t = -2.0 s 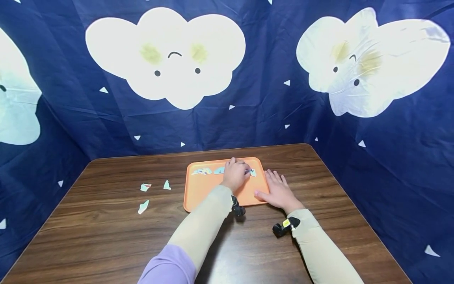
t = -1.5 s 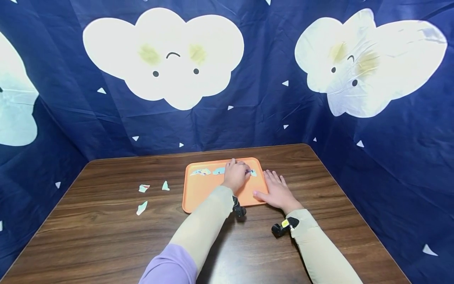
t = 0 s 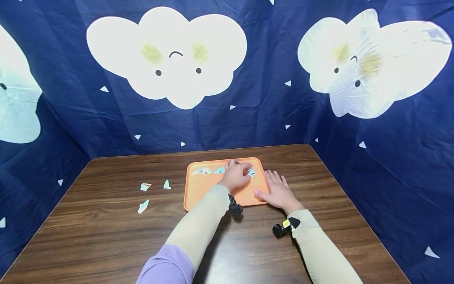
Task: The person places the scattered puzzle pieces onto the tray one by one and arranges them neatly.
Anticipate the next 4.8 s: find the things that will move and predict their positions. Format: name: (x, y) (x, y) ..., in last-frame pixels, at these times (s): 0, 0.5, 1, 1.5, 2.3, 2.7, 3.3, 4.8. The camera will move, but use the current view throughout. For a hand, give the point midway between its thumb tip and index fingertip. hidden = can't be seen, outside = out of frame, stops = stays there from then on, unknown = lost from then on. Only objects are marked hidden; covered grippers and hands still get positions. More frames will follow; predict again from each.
elongated light blue puzzle piece: (143, 207) (143, 207) (143, 207) (143, 207) (143, 207) (143, 207) (142, 205) (168, 196)
left hand: (246, 172) (245, 173) (237, 167) (211, 171) (165, 187) (145, 195) (135, 204) (163, 195)

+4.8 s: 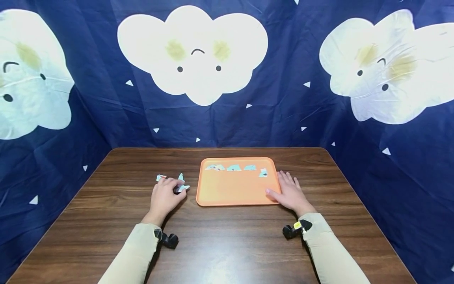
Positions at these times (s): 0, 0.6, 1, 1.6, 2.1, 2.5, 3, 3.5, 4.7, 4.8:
elongated light blue puzzle piece: (183, 189) (207, 184) (217, 182) (222, 178) stops
left hand: (178, 188) (202, 184) (212, 181) (217, 179) (217, 179) (217, 180) (196, 172) (162, 175) (156, 179) (159, 179)

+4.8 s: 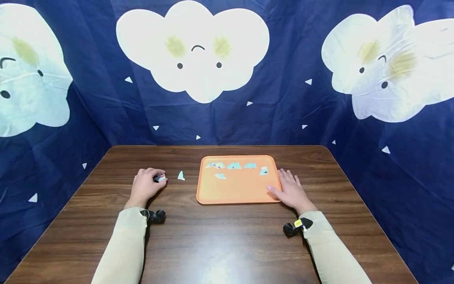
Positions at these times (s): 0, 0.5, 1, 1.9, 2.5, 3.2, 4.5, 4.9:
light blue puzzle piece with red stripe: (162, 179) (175, 176) (196, 173) (223, 173) (230, 174) stops
left hand: (158, 177) (173, 174) (194, 171) (221, 173) (229, 175) (221, 173) (173, 177) (176, 177)

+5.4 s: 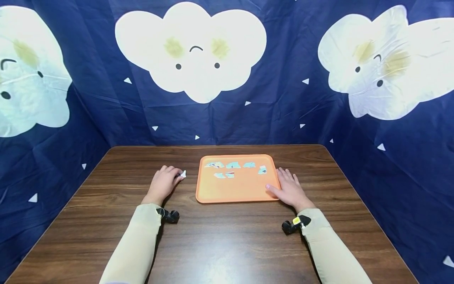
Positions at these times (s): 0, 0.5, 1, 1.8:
triangular light blue puzzle piece: (183, 174) (184, 175) (203, 171) hidden
left hand: (176, 177) (176, 177) (196, 173) unknown

